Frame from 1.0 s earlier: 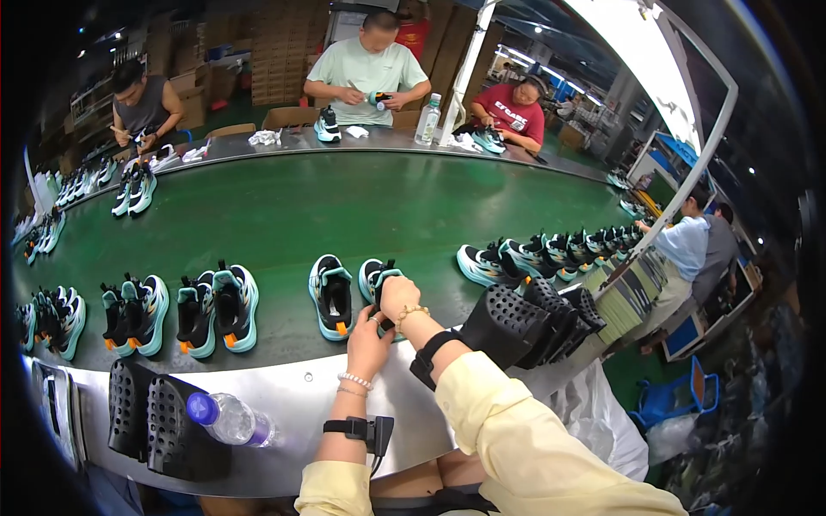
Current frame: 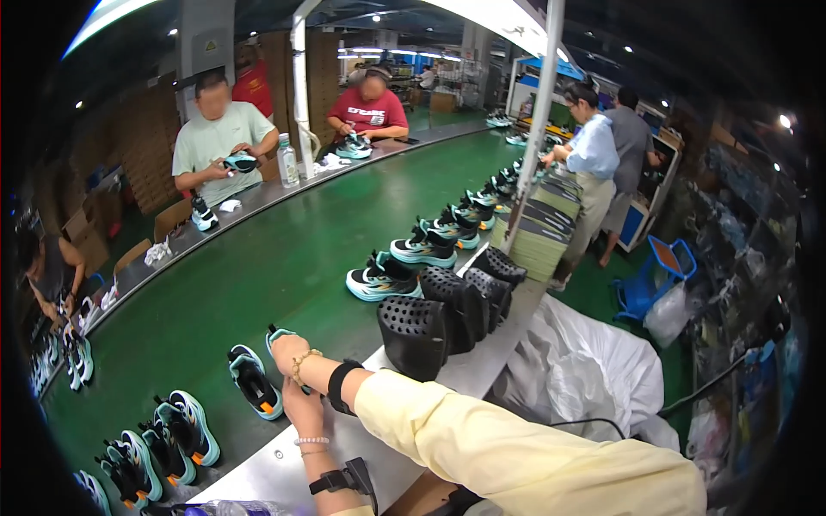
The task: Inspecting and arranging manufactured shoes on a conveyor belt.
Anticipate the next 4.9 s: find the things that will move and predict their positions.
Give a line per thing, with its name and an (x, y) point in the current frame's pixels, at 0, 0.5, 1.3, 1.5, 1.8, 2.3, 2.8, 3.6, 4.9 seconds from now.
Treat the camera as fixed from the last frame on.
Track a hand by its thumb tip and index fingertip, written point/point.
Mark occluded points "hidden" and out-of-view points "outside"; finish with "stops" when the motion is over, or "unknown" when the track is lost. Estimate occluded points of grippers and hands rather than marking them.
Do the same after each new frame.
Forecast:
black and teal sneaker: (284, 351) (269, 361) (240, 382) stops
black and teal sneaker: (383, 280) (383, 280) (373, 283) (373, 289) (333, 315) (304, 341) (306, 353) (302, 360) (290, 360)
black perforated shoe insert: (488, 292) (488, 292) (480, 290) (479, 288) (478, 288) (489, 252) (317, 357) hidden hidden
left hand: (315, 383)/(301, 371) (282, 374)/(267, 361) (372, 295)/(380, 274) (374, 299)/(375, 283) (334, 330)/(321, 321) (296, 328)/(267, 316) (287, 331)/(285, 343) (281, 336)/(281, 346) (305, 362)/(271, 344)
right hand: (283, 356)/(285, 354) (482, 253)/(492, 253) (485, 298)/(504, 294) (487, 296)/(506, 290) (482, 292)/(504, 288) (498, 261)/(523, 257) (313, 348)/(336, 330) (292, 355)/(306, 341) (314, 400)/(315, 377)

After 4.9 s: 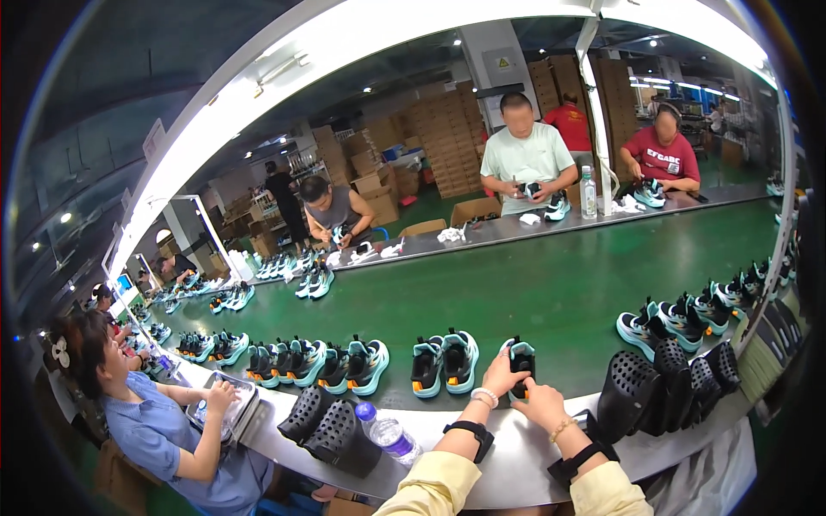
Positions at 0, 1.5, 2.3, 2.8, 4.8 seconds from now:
black and teal sneaker: (520, 366) (587, 349) (511, 350) stops
black and teal sneaker: (639, 332) (639, 332) (616, 340) (551, 358) (538, 351)
black perforated shoe insert: (724, 366) (730, 367) (722, 367) (753, 344) hidden
left hand: (530, 374)/(514, 346) (597, 345)/(577, 328) (610, 364)/(611, 348) (545, 377)/(548, 370) (533, 386)/(530, 377)
right hand: (513, 405)/(528, 389) (742, 375)/(752, 362) (723, 388)/(741, 367) (748, 370)/(763, 351) (536, 365)/(539, 359)

